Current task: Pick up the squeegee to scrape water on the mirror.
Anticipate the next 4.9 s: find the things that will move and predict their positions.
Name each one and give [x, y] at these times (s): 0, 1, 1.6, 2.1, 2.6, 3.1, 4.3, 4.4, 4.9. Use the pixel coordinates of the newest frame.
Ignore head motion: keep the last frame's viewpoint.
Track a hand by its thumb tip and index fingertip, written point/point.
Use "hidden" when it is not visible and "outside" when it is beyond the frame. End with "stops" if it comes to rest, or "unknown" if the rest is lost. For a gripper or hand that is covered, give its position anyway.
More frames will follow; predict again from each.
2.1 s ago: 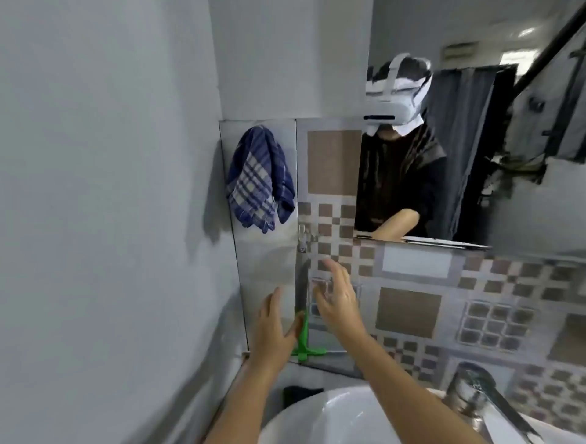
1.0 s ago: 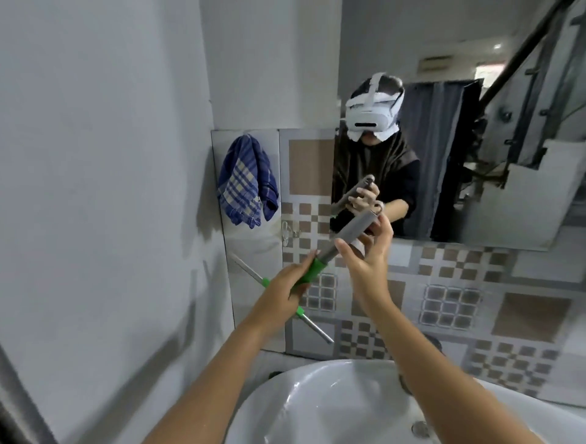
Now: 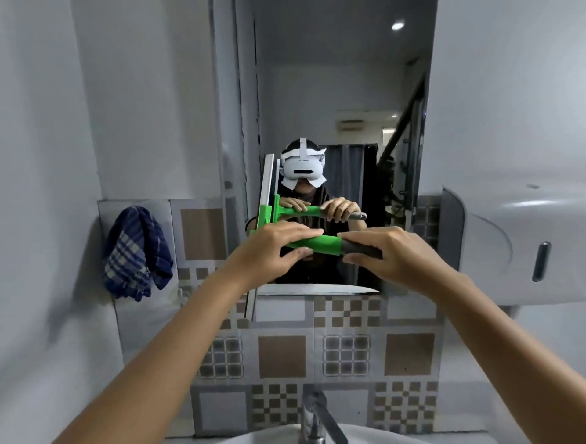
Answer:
green and gray squeegee: [313, 244] [259, 49] [297, 46] [351, 54] [372, 62] [377, 91] [262, 145] [269, 146] [295, 143]
left hand: [310, 249]/[318, 223] [272, 202]/[241, 169] [273, 202]/[242, 167] [272, 203]/[244, 170] [272, 200]/[241, 170] [271, 206]/[241, 171] [266, 227]/[242, 191] [267, 234]/[243, 200] [266, 236]/[239, 207]
right hand: [344, 253]/[333, 231] [288, 54]/[272, 34] [327, 47]/[311, 32] [382, 66]/[374, 46] [398, 85]/[392, 80] [385, 123]/[383, 114] [272, 177]/[292, 152] [281, 180]/[297, 153] [322, 168]/[322, 137]

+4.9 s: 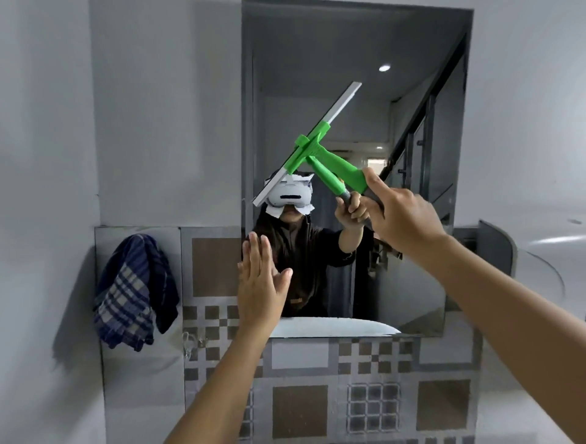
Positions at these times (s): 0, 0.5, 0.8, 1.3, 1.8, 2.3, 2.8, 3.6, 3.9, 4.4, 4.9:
green and gray squeegee: [339, 168] [401, 180] [411, 202] [384, 256] [378, 244] [337, 249] [320, 251] [382, 246] [405, 251] [417, 278] [397, 292]
left hand: [290, 269]/[261, 236] [291, 269]/[260, 234] [289, 269]/[258, 235] [273, 282]/[249, 246] [287, 276]/[263, 235] [287, 288]/[264, 249] [291, 308]/[261, 277] [286, 228]/[266, 202] [290, 186]/[276, 156] [290, 195]/[279, 162] [286, 213]/[279, 176]
right hand: [363, 196]/[363, 162] [431, 211]/[429, 177] [430, 240]/[433, 207] [377, 294]/[392, 271] [361, 271]/[373, 261] [323, 282]/[351, 262] [325, 291]/[343, 263] [419, 276]/[411, 251] [438, 278]/[431, 249] [428, 322]/[440, 289] [386, 327]/[395, 313]

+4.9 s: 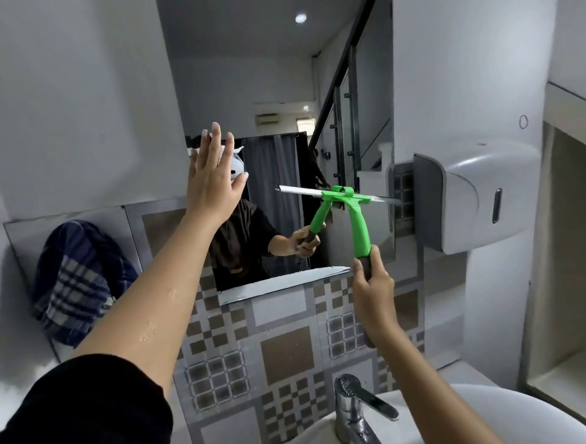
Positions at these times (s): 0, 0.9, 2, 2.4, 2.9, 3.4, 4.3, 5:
green and gray squeegee: [359, 228] [298, 261] [363, 271] [318, 301] [297, 321] [309, 343] [323, 309] [232, 335]
left hand: [242, 172]/[227, 132] [238, 195]/[225, 160] [243, 208]/[230, 172] [241, 212]/[229, 176] [242, 222]/[230, 187] [240, 221]/[229, 185] [306, 299]/[306, 272] [232, 373]/[212, 334]
right hand: [355, 260]/[360, 247] [329, 295]/[328, 260] [359, 301]/[356, 301] [305, 341]/[320, 318] [294, 367]/[311, 334] [308, 390]/[324, 355] [352, 333]/[338, 297] [282, 297]/[301, 256]

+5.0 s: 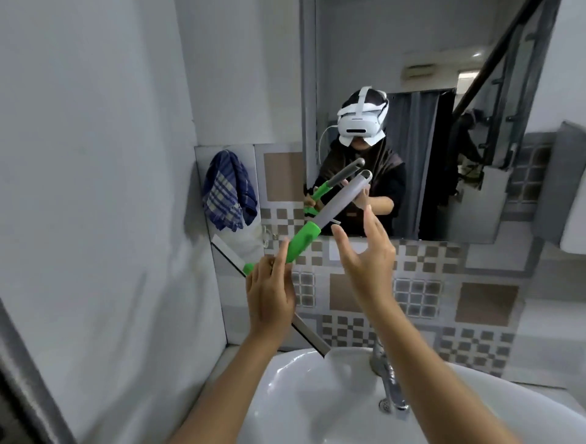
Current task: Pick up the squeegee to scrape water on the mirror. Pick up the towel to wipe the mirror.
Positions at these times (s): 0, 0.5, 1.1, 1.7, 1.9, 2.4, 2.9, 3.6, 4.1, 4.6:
green and gray squeegee: [298, 244] [267, 283] [264, 321] [268, 310] stops
blue plaid towel: [229, 190] [229, 190] [229, 190] [229, 190] [229, 190] [230, 196] [236, 176] [272, 231] [316, 241] [357, 272]
left hand: [291, 266]/[285, 238] [264, 298]/[256, 267] [266, 331]/[253, 300] [248, 296]/[243, 275] [212, 222]/[208, 209] [226, 166]/[227, 144] [235, 156]/[225, 132] [264, 204]/[274, 184] [311, 204]/[317, 177] [355, 255]/[349, 225]
right hand: [336, 227]/[364, 203] [262, 263]/[285, 234] [258, 306]/[269, 280] [263, 289]/[268, 274] [259, 244]/[260, 233] [242, 174]/[239, 171] [245, 122]/[237, 126] [292, 193]/[289, 182] [340, 234]/[344, 213] [391, 223]/[388, 211]

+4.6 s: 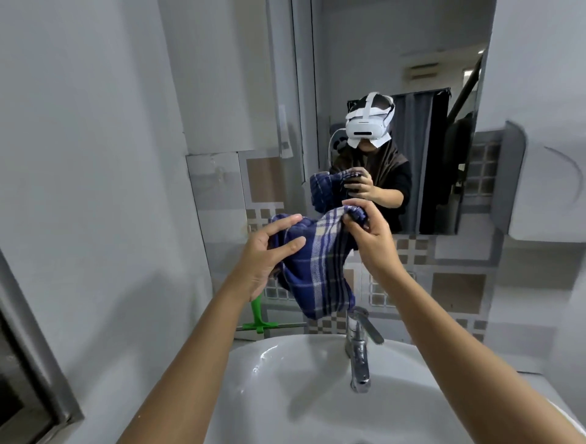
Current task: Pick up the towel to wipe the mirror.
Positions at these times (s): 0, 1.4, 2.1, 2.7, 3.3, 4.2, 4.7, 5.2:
blue plaid towel: [317, 259] [310, 195] [343, 52] [336, 57] outside [437, 8] [336, 52] [424, 73]
left hand: [306, 242]/[304, 217] [292, 174]/[291, 160] [324, 28]/outside [319, 25]/outside [311, 70]/[284, 46] [297, 42]/[278, 15] outside [319, 26]/outside
right hand: [343, 215]/[340, 205] [317, 173]/[321, 156] [348, 10]/outside [330, 14]/outside outside outside [296, 36]/outside [379, 81]/[391, 45]

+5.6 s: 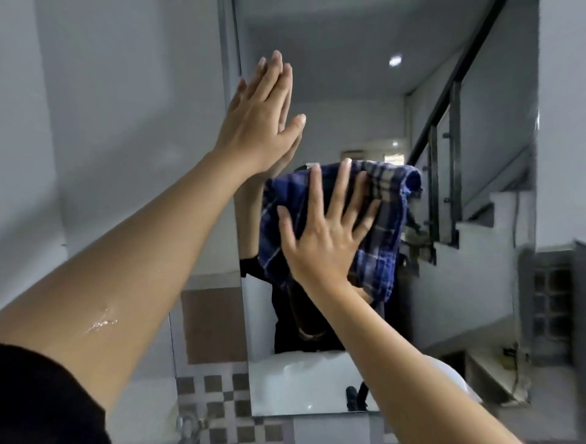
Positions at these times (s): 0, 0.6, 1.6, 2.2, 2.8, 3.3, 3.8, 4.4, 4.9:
blue plaid towel: [337, 227] [470, 266] [476, 350] [354, 379] [360, 403] [301, 413] outside outside [110, 440]
left hand: [302, 112]/[284, 58] [309, 143]/[283, 96] [310, 225]/[290, 181] [297, 257]/[283, 213] [294, 329]/[294, 310] [268, 367]/[266, 359] [261, 397]/[263, 390] outside [84, 378]/[81, 349]
right hand: [277, 209]/[311, 167] [413, 257]/[436, 215] [439, 316]/[483, 296] [323, 393]/[318, 351] [340, 370]/[383, 359] [267, 376]/[309, 358] [286, 413]/[291, 366] outside [156, 341]/[164, 343]

